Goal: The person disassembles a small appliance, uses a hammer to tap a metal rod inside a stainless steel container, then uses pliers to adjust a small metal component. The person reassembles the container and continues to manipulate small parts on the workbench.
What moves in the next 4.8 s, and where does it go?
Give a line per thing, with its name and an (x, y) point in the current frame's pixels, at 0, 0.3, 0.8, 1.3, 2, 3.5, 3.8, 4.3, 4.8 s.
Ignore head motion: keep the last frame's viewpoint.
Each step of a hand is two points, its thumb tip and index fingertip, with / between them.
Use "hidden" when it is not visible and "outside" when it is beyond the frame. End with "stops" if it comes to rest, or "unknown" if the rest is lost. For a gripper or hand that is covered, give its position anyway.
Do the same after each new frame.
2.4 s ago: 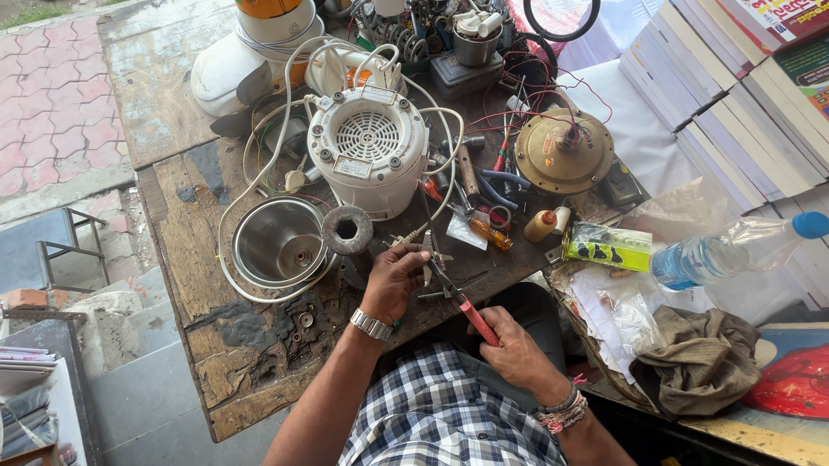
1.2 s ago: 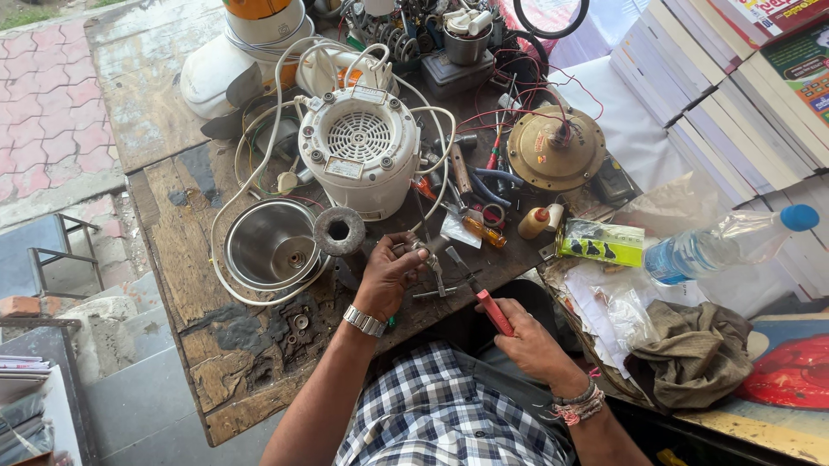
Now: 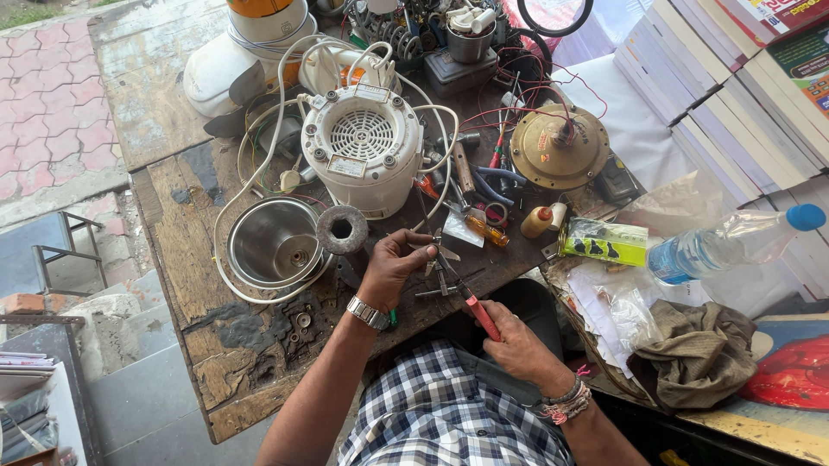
red-handled pliers: (474, 304) (472, 303) (471, 304) (473, 300) (481, 306) (471, 264) stops
small metal mixer blade assembly: (437, 252) (438, 251) (439, 249) (438, 245) (432, 251) (453, 268) (479, 269) (472, 270) (469, 273)
left hand: (431, 249)/(431, 241) (431, 247)/(431, 240) (430, 247)/(429, 239) (425, 243)/(425, 234) (419, 235)/(427, 240) (387, 292)/(387, 287) (354, 313)/(350, 303) (379, 302)/(378, 299) (379, 303)/(376, 294)
right hand: (486, 343)/(474, 305) (485, 343)/(474, 300) (478, 346)/(464, 311) (477, 339)/(468, 317) (491, 350)/(478, 317) (461, 275)/(463, 262) (488, 268)/(484, 262) (478, 274)/(472, 267) (477, 275)/(471, 267)

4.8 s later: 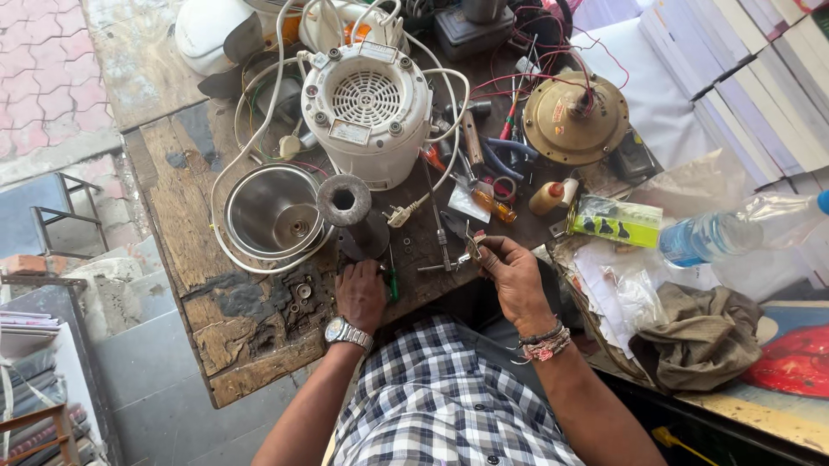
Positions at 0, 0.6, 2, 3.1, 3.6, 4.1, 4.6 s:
red-handled pliers: (475, 242) (475, 242) (475, 242) (475, 242) (475, 242) (474, 247) (489, 289)
small metal mixer blade assembly: (473, 249) (451, 245) (445, 240) (442, 246) (435, 247) (423, 232) (433, 233)
left hand: (379, 276)/(376, 267) (435, 254)/(441, 236) (440, 241)/(446, 229) (433, 225)/(437, 238) (429, 226)/(436, 237) (415, 212)/(420, 223) (433, 208)/(434, 217)
right hand: (481, 251)/(476, 242) (466, 245)/(462, 237) (455, 241)/(449, 233) (455, 246)/(449, 242) (447, 250)/(443, 238) (483, 279)/(485, 251) (514, 334)/(483, 304)

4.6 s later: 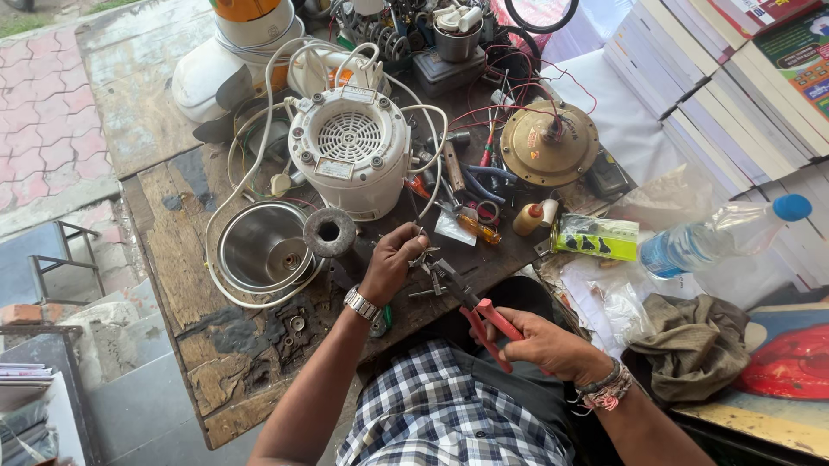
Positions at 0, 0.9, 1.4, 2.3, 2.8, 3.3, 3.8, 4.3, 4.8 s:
red-handled pliers: (478, 309) (471, 314) (474, 301) (467, 311) (482, 291) (472, 310) (476, 292) (469, 310) (479, 292)
right hand: (509, 355)/(477, 327) (504, 356)/(466, 324) (497, 339)/(483, 297) (504, 336)/(469, 328) (501, 331)/(481, 288) (511, 347)/(462, 322) (501, 320)/(478, 276) (499, 355)/(459, 326) (485, 307)/(482, 284)

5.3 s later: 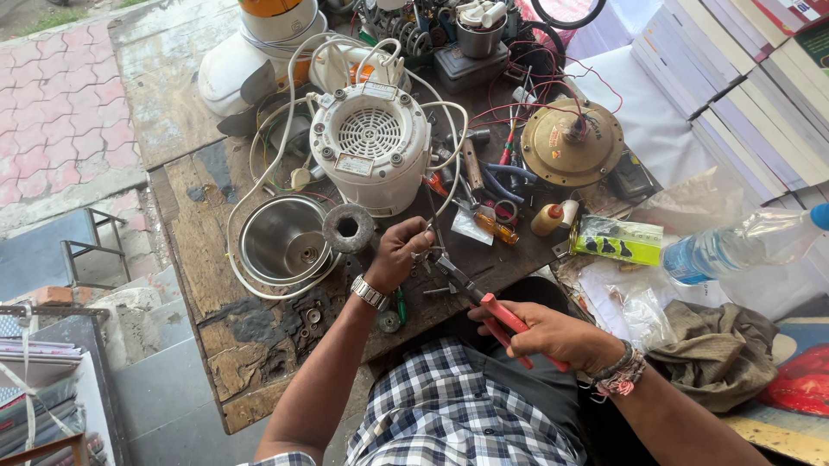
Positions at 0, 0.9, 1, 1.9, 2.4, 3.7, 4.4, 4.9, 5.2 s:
red-handled pliers: (486, 304) (491, 307) (491, 308) (490, 308) (480, 305) (507, 274) (495, 258) stops
small metal mixer blade assembly: (431, 254) (432, 256) (433, 256) (425, 254) (431, 259) (426, 250) (447, 250) (387, 294) (369, 296)
left hand: (430, 234)/(428, 246) (432, 235)/(430, 246) (433, 236)/(432, 245) (426, 233)/(423, 244) (430, 238)/(429, 247) (414, 235)/(425, 247) (407, 254)/(412, 245) (383, 304)/(384, 288) (364, 304)/(365, 287)
right hand: (511, 351)/(474, 317) (522, 351)/(480, 315) (521, 353)/(475, 319) (517, 350)/(480, 317) (513, 347)/(472, 318) (520, 304)/(513, 268) (467, 251)/(464, 246) (427, 294)/(429, 281) (426, 279)/(425, 273)

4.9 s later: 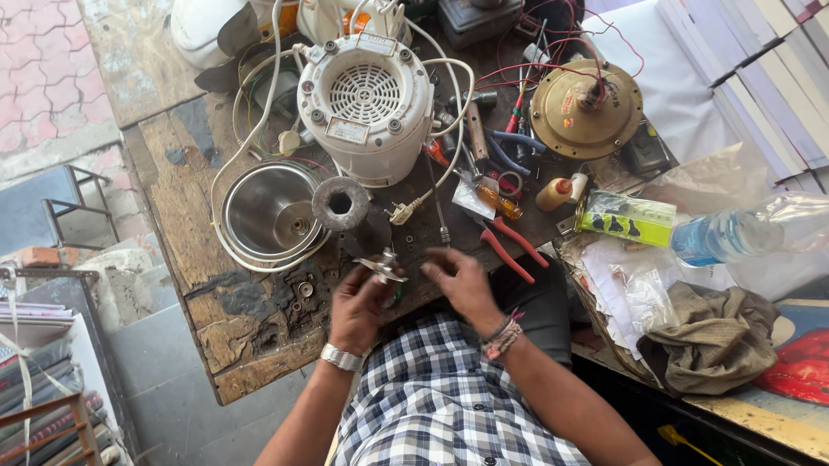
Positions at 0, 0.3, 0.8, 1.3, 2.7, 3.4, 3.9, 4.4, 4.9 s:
small metal mixer blade assembly: (383, 268) (364, 270) (374, 266) (413, 252) (431, 249) (314, 271) (279, 301) (472, 341) (488, 259)
stainless steel mixer jar: (275, 212) (275, 212) (275, 212) (275, 212) (275, 212) (268, 219) (300, 279) (458, 273) (485, 251)
left hand: (380, 278)/(380, 261) (359, 278)/(360, 260) (369, 273)/(371, 255) (403, 263)/(411, 241) (428, 262)/(430, 235) (318, 281)/(312, 255) (291, 314)/(284, 286) (463, 359)/(469, 328) (484, 280)/(487, 244)
right hand: (425, 269)/(428, 255) (425, 252)/(424, 247) (415, 243)/(412, 243) (431, 247)/(425, 235) (442, 255)/(449, 228) (427, 299)/(426, 275) (413, 306)/(409, 289) (523, 253)/(475, 249) (538, 207)/(502, 204)

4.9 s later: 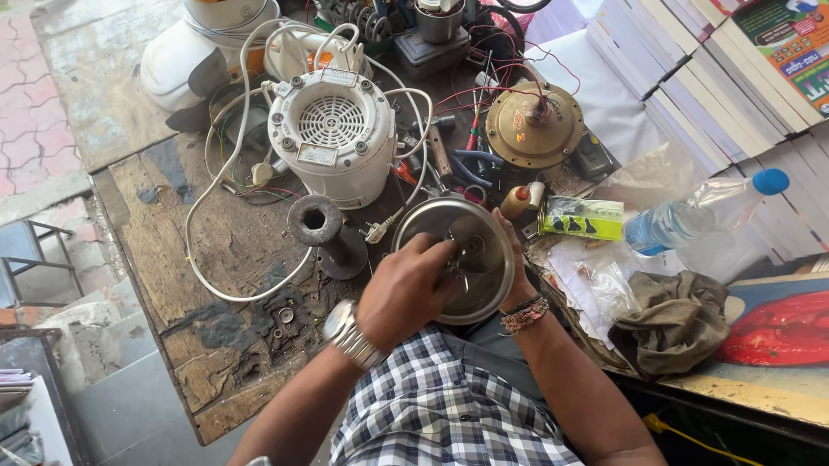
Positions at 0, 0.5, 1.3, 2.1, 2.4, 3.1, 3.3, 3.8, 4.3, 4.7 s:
small metal mixer blade assembly: (456, 260) (410, 275) (358, 291) (305, 276) stops
stainless steel mixer jar: (456, 259) (433, 265) (457, 272) (389, 341) (374, 326) (421, 260) (427, 260) (433, 266) (429, 271) (434, 310)
metal T-handle socket wrench: (412, 235) (412, 235) (412, 235) (412, 235) (412, 235) (481, 291) (466, 292) (487, 295) (493, 315) (503, 317)
left hand: (455, 282)/(455, 248) (412, 258)/(419, 245) (358, 300)/(351, 285) (383, 300)/(401, 293) (343, 293)/(380, 288) (362, 236)/(410, 228) (364, 229)/(405, 225) (385, 238)/(401, 227) (373, 245)/(394, 235) (388, 282)/(405, 278)
right hand: (501, 214)/(468, 214) (487, 233)/(461, 211) (518, 240)/(487, 239) (412, 280)/(401, 278) (412, 264)/(425, 237) (509, 329)/(509, 300) (481, 323)/(482, 299) (476, 313)/(470, 292) (476, 328)/(477, 292) (513, 314)/(505, 296)

